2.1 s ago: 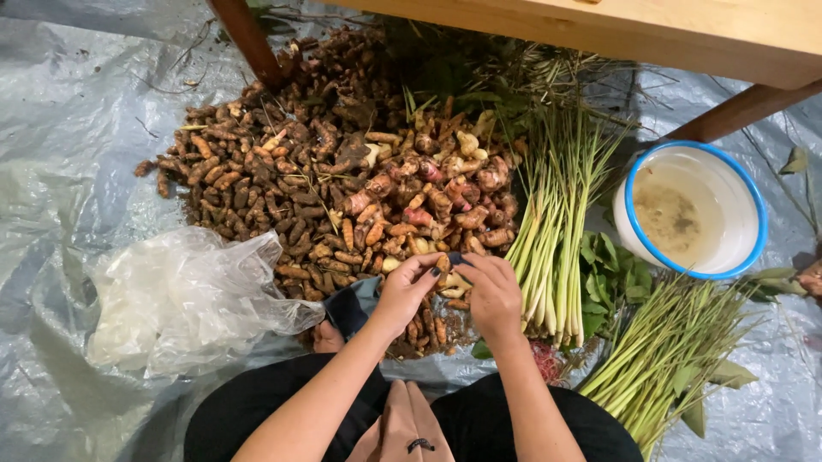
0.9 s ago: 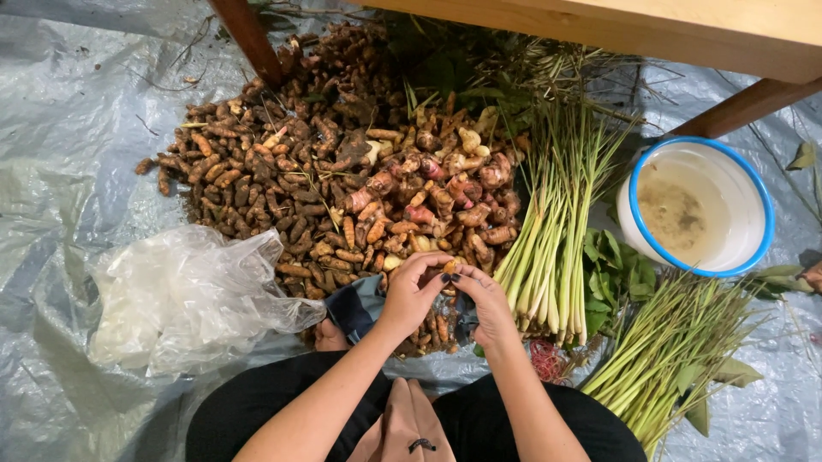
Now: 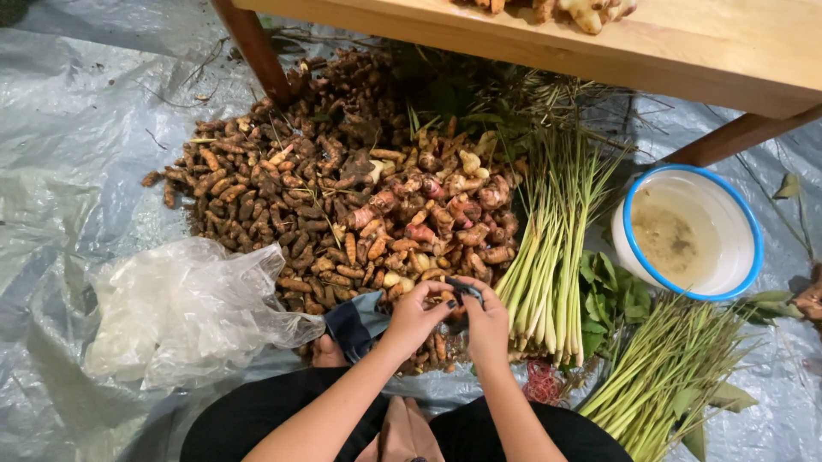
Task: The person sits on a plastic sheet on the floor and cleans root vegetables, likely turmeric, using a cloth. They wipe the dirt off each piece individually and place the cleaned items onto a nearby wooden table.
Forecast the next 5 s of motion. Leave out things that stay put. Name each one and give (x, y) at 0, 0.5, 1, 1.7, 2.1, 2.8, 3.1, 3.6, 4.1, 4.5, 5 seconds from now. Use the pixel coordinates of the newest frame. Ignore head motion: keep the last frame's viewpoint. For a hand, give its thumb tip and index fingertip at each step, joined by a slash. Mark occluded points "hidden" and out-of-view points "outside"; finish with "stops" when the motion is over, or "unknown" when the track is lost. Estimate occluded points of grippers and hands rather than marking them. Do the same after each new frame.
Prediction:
small blue-grey wiping cloth: (462, 295) (469, 301) (486, 299) (483, 300) (480, 305) outside outside outside (540, 294) (529, 294) (516, 295)
short orange turmeric root: (446, 296) (454, 299) (472, 303) (460, 285) (459, 284) outside outside outside hidden hidden hidden
left hand: (454, 305)/(450, 288) (458, 299)/(453, 299) (463, 309)/(464, 305) (451, 281)/(458, 280) (447, 274)/(457, 270) (434, 269)/(436, 256) (431, 269)/(433, 256) (432, 265)/(436, 255) (432, 273)/(436, 259) (424, 263)/(427, 254) (425, 266)/(433, 255)
right hand: (468, 295)/(465, 277) (464, 302)/(456, 285) (495, 271)/(490, 284) (467, 287)/(462, 277) (466, 283)/(461, 283) outside outside outside (542, 261)/(541, 263) (475, 294)/(476, 284) (456, 264)/(463, 261)

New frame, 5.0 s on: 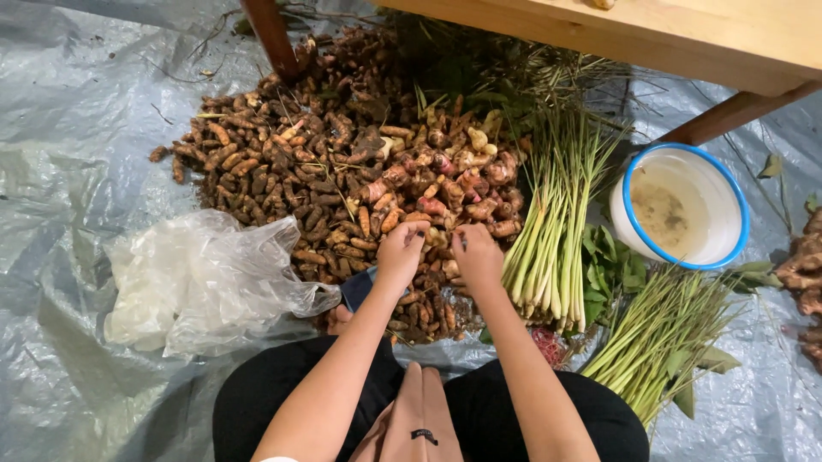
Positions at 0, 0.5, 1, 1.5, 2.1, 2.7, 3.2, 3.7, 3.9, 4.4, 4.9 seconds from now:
small blue-grey wiping cloth: (510, 260) (498, 261) (466, 251) (486, 300) (481, 284) (485, 282) (476, 287) (467, 292) (462, 294) (460, 297) (484, 279)
long curved turmeric root: hidden (461, 248) (456, 273) (452, 260) (443, 251) (452, 257) (447, 253) (452, 262) stops
left hand: (421, 233)/(429, 224) (459, 255)/(462, 247) (459, 261)/(460, 255) (449, 255)/(452, 253) (440, 251)/(438, 239) (448, 257)/(448, 242) (440, 255)/(443, 243) (444, 257)/(445, 240) (446, 258)/(448, 242) (449, 258)/(449, 242) (447, 264)/(451, 248)
right hand: (451, 235)/(457, 232) (505, 262)/(499, 235) (476, 264)/(467, 248) (493, 287)/(476, 283) (489, 279)/(476, 278) (493, 267)/(477, 255) (462, 270)/(448, 266) (465, 275)/(464, 260) (459, 274)/(458, 265) (460, 274)/(459, 269) (495, 273)/(483, 248)

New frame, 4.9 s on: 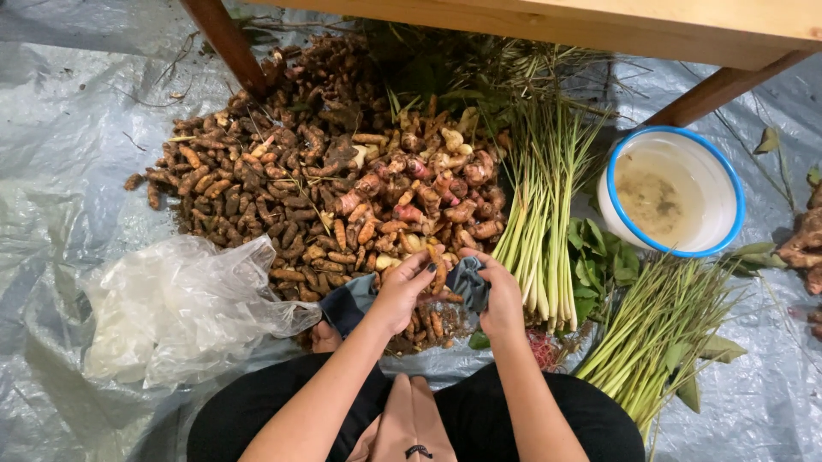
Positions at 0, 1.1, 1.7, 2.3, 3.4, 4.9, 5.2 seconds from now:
small blue-grey wiping cloth: (469, 282) (460, 267) (430, 292) (441, 273) (408, 280) (429, 273) (460, 269)
long curved turmeric root: (438, 268) (435, 267) (410, 257) (431, 275) (406, 255) (420, 257) (416, 269)
left hand: (432, 268)/(436, 252) (432, 269)/(435, 250) (405, 252)/(401, 242) (437, 279)/(447, 261) (408, 265)/(412, 254) (411, 265)/(420, 251) (413, 262)/(423, 246)
right hand: (479, 275)/(466, 250) (469, 265)/(460, 250) (443, 285)/(428, 279) (443, 275)/(443, 270) (424, 285)/(404, 274) (432, 284)/(416, 272) (456, 277)/(462, 255)

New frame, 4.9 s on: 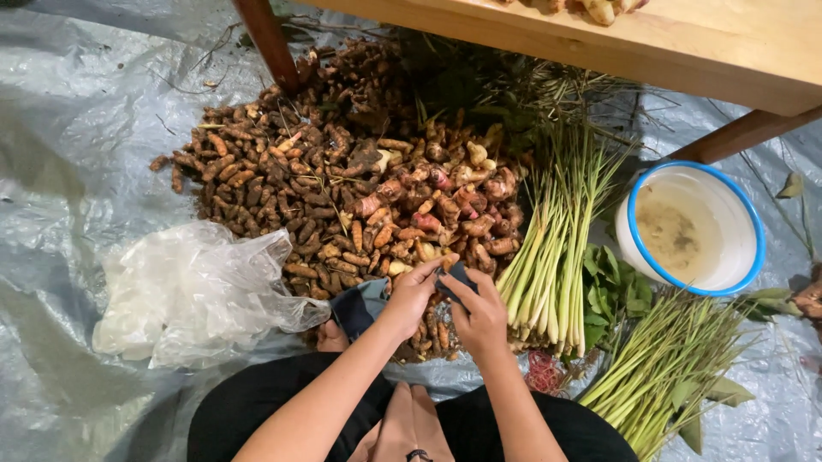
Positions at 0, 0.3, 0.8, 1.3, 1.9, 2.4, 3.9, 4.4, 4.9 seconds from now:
small blue-grey wiping cloth: (456, 280) (486, 279) (499, 275) (505, 274) (426, 307) (440, 293) hidden (448, 283) (476, 297)
long curved turmeric root: (447, 263) (442, 274) (458, 290) (461, 294) (419, 267) (428, 276) (463, 281) (440, 282) (471, 306)
left hand: (436, 269)/(446, 256) (439, 267)/(451, 253) (455, 280)/(463, 268) (460, 288)/(469, 276) (419, 257)/(413, 258) (415, 254)/(427, 253) (458, 282)/(460, 272) (437, 275)/(437, 273) (461, 307)/(465, 301)
right hand: (458, 290)/(443, 277) (481, 286)/(489, 265) (497, 278)/(498, 264) (502, 275)/(504, 267) (430, 308)/(420, 291) (440, 292)/(441, 269) (475, 281)/(467, 315) (444, 298)/(445, 269) (489, 278)/(482, 284)

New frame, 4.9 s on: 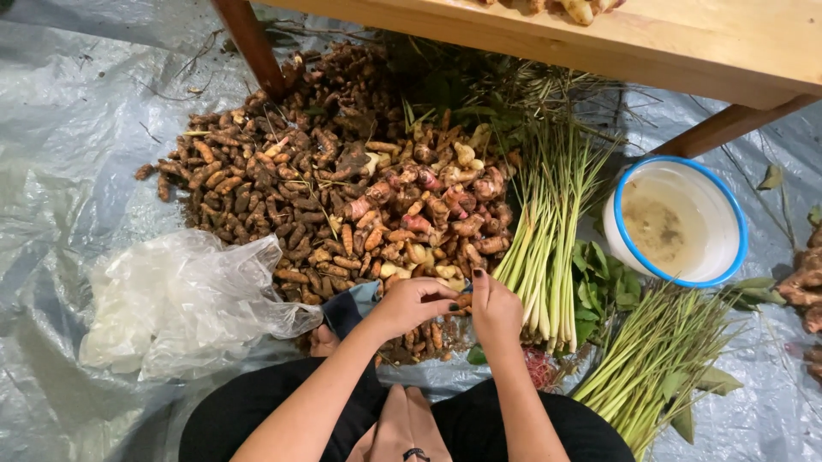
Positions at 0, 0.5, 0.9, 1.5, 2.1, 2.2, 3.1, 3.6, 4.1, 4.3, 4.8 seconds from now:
small blue-grey wiping cloth: (467, 293) (473, 283) (459, 267) (439, 284) (461, 300) (464, 297) hidden hidden outside (536, 141) (545, 318)
long curved turmeric root: (462, 302) (458, 272) (465, 262) (441, 279) (444, 276) (446, 275) outside outside outside outside hidden
left hand: (452, 302)/(457, 297) (451, 289)/(453, 284) (456, 299)/(451, 292) (434, 264)/(432, 260) (434, 259)/(446, 253) (435, 258)/(444, 261) (440, 256)/(443, 254) (445, 260)/(453, 258) (445, 260)/(458, 261) (436, 265)/(453, 265) (436, 269)/(435, 256)
right hand: (480, 273)/(473, 280) (494, 266)/(464, 262) (466, 269)/(462, 255) (438, 282)/(429, 263) (449, 287)/(449, 277) (451, 286)/(452, 273) outside outside outside (534, 108)/(537, 108) (558, 302)/(544, 301)

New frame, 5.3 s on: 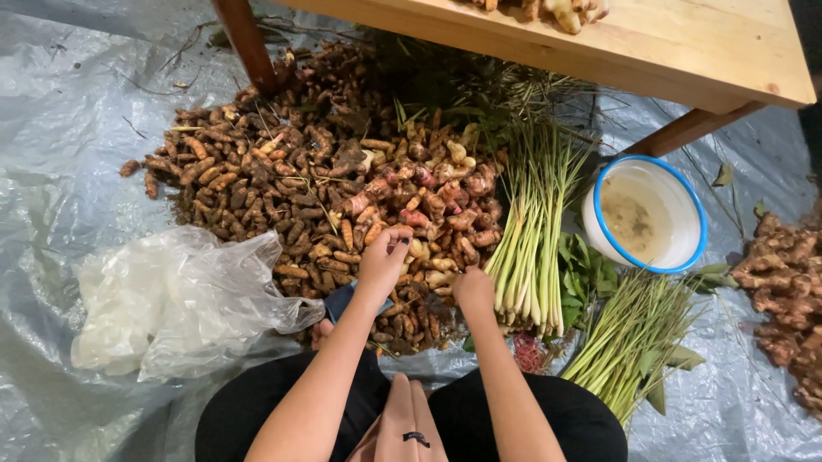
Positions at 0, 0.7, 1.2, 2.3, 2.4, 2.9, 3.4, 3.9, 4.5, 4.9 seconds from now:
small blue-grey wiping cloth: hidden hidden (461, 300) (439, 277) (439, 273) (442, 269) (470, 271) (447, 276) (471, 273) (440, 280)
slender orange-brown turmeric root: hidden hidden (433, 254) hidden hidden hidden (431, 283) (429, 277) (427, 279) (422, 275)
left hand: (405, 241)/(410, 235) (416, 251)/(422, 246) (432, 252)/(433, 247) (428, 262)/(434, 255) (427, 263)/(434, 255) (427, 277)/(434, 258) (428, 273)/(430, 264) (430, 282)/(442, 273) (420, 275)/(431, 276) (425, 277)/(423, 281)
right hand: (462, 279)/(460, 278) (453, 265)/(455, 271) (462, 286)/(458, 266) (445, 273)/(447, 263) (436, 273)/(445, 256) (450, 269)/(442, 269) (476, 266)/(469, 253) (440, 269)/(438, 265) (467, 271)/(465, 253) (434, 280)/(430, 268)

